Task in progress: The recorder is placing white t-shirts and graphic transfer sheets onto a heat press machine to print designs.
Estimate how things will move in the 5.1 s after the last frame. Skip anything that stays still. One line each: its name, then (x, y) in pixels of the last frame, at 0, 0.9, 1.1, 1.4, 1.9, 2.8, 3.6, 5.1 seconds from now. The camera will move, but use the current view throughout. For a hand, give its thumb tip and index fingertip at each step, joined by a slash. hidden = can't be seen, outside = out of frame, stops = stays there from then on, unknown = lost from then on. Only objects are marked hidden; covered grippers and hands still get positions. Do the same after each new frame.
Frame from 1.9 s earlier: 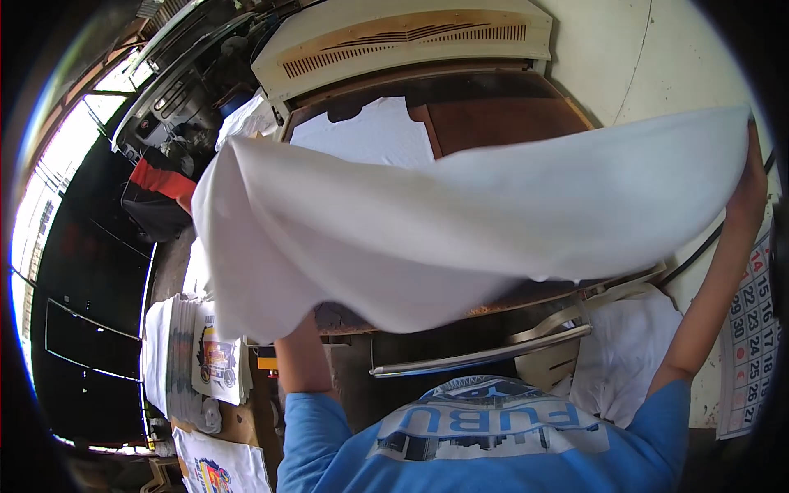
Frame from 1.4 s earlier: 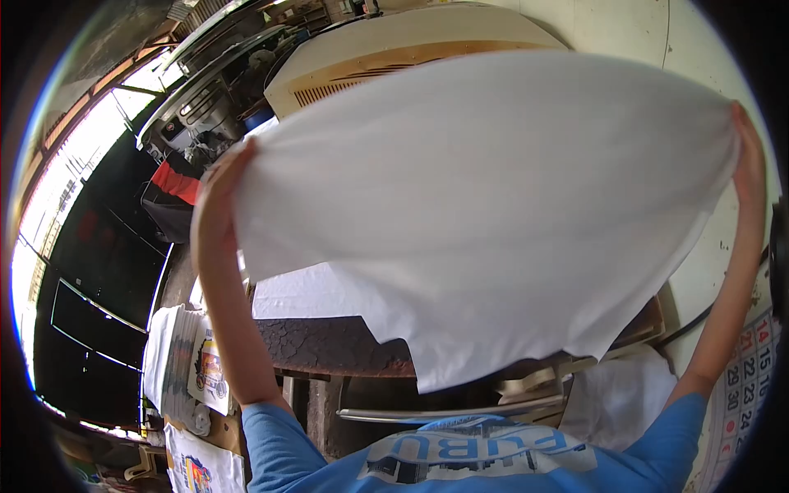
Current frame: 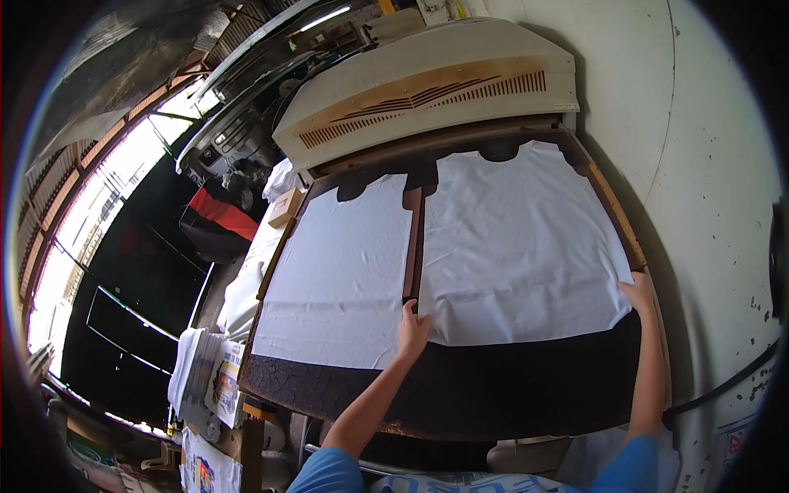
plain white t-shirt: (520, 246) (520, 261) (507, 260) stops
graphic transfer sheet: (227, 382) (227, 382) (227, 382) (227, 382) (224, 386) (224, 382) (221, 282) (338, 251)
left hand: (426, 312)/(413, 303) (374, 374)/(372, 367) (314, 408)/(312, 401) (251, 444)/(250, 440) (234, 410)/(234, 407) (214, 390)/(214, 390) (171, 285)/(173, 280) (298, 289)/(302, 287)
right hand: (620, 280)/(628, 280) (620, 291)/(625, 283) (556, 318)/(556, 308) (367, 398)/(362, 391) (305, 379)/(302, 374) (239, 369)/(239, 369) (241, 268)/(249, 264) (381, 274)/(389, 268)

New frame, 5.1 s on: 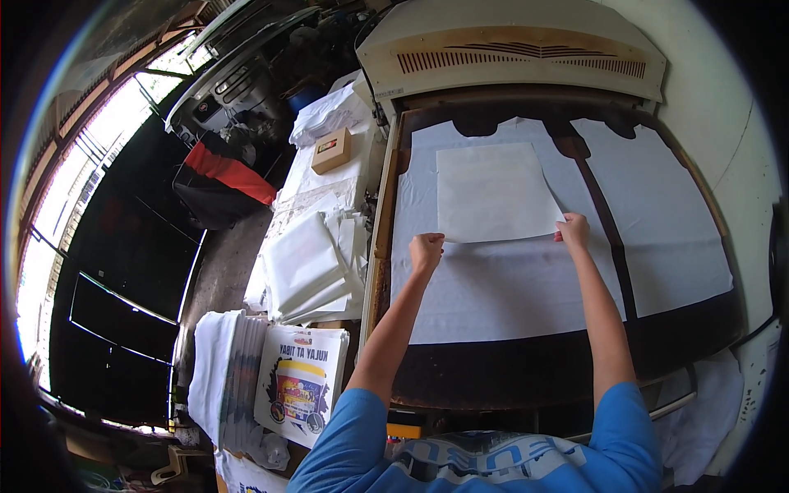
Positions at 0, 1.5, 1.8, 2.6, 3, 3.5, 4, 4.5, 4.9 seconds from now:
graphic transfer sheet: (300, 382) (300, 382) (297, 387) (315, 429) (567, 453) (643, 432) (739, 233) (671, 199) (659, 196)
left hand: (439, 239)/(442, 237) (390, 287)/(389, 275) (333, 409)/(323, 405) (324, 443)/(321, 434) (548, 458)/(548, 452) (628, 417)/(630, 407) (718, 262)/(720, 235) (641, 236)/(636, 223) (631, 228)/(625, 218)
right hand: (557, 222)/(560, 216) (582, 237)/(575, 226) (571, 283)/(567, 276) (439, 433)/(424, 432) (680, 411)/(657, 404) (670, 411)/(635, 433) (764, 246)/(762, 220) (699, 238)/(697, 239) (689, 218)/(687, 219)

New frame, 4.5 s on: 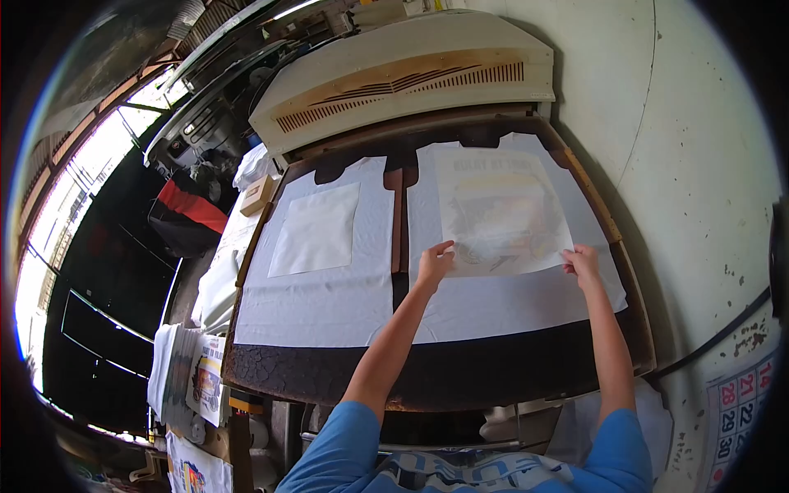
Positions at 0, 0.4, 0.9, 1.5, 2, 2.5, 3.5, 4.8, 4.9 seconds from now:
heat press sliding tray: (419, 271) (419, 271) (419, 271) (419, 271) (419, 271) (419, 271) (413, 272) (394, 169) (396, 161)
left hand: (452, 259)/(453, 246) (456, 251)/(453, 240) (454, 244)/(452, 237) (457, 252)/(456, 242) (450, 292)/(451, 277) (355, 417)/(358, 408) (370, 403)/(365, 399) (304, 334)/(300, 336) (305, 333)/(304, 336)
right hand: (564, 251)/(562, 252) (560, 228)/(558, 229) (559, 229)/(563, 223) (566, 234)/(564, 229) (572, 251)/(568, 240) (490, 382)/(483, 377) (451, 396)/(454, 394) (364, 239)/(372, 236) (368, 230)/(378, 229)

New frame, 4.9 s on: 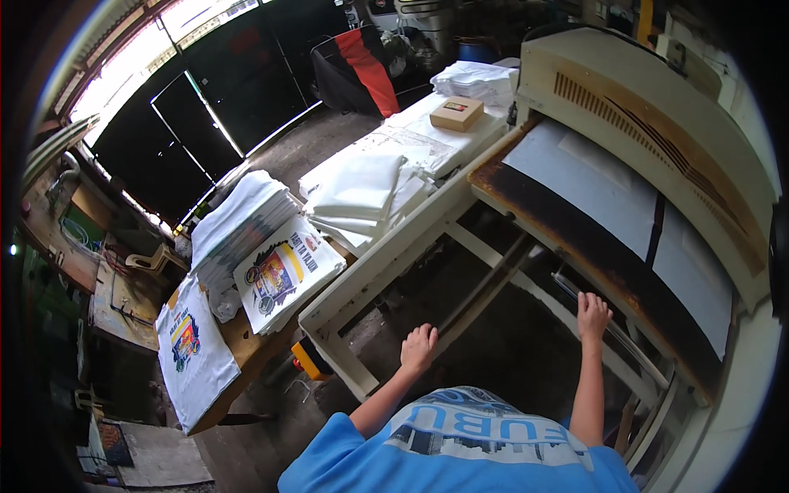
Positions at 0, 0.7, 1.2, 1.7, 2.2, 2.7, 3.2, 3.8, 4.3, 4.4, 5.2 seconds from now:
heat press sliding tray: (644, 240) (596, 184) (597, 167) (602, 172) (591, 163) (589, 161) hidden hidden hidden hidden hidden
left hand: (435, 331)/(428, 328) (434, 329)/(430, 345) (431, 322)/(425, 340) (426, 329)/(422, 348) (423, 331)/(416, 349) (403, 334)/(398, 344) (313, 367)/(307, 379) (314, 376)/(303, 384) (312, 380)/(306, 385) (314, 377)/(307, 382) (314, 379)/(280, 402)
right hand: (584, 295)/(588, 299) (610, 229)/(616, 234) (616, 201)/(627, 206) (619, 192)/(627, 196) (617, 189)/(626, 192) (620, 188)/(628, 192) (618, 158)/(628, 158) (618, 180)/(626, 185) (623, 188)/(626, 192) stops

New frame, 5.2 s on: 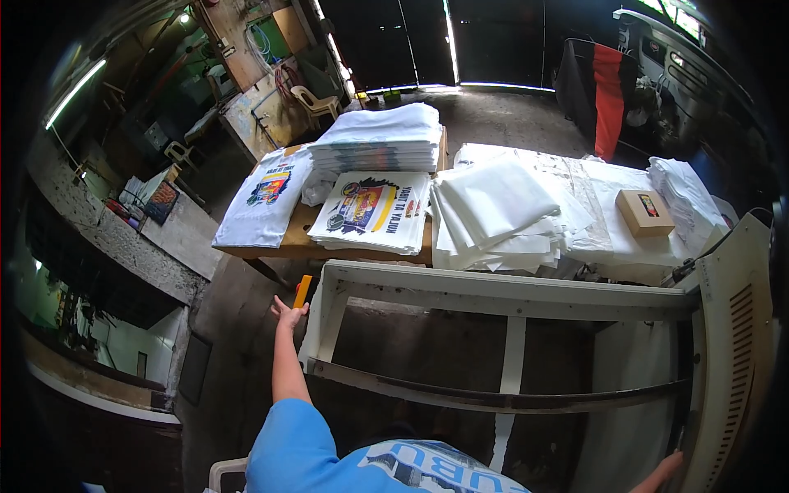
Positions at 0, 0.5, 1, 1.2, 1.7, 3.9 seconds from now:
left hand: (309, 306)/(274, 296) (298, 309)/(266, 310) (294, 422)/(280, 427) (300, 435)/(288, 437) (294, 450)/(288, 450) (252, 350)/(257, 350)
right hand: (678, 447)/(678, 453) (670, 437)/(677, 433) (613, 371)/(616, 362) (542, 336)/(542, 327) (362, 341)/(368, 336) (362, 265)/(385, 276)

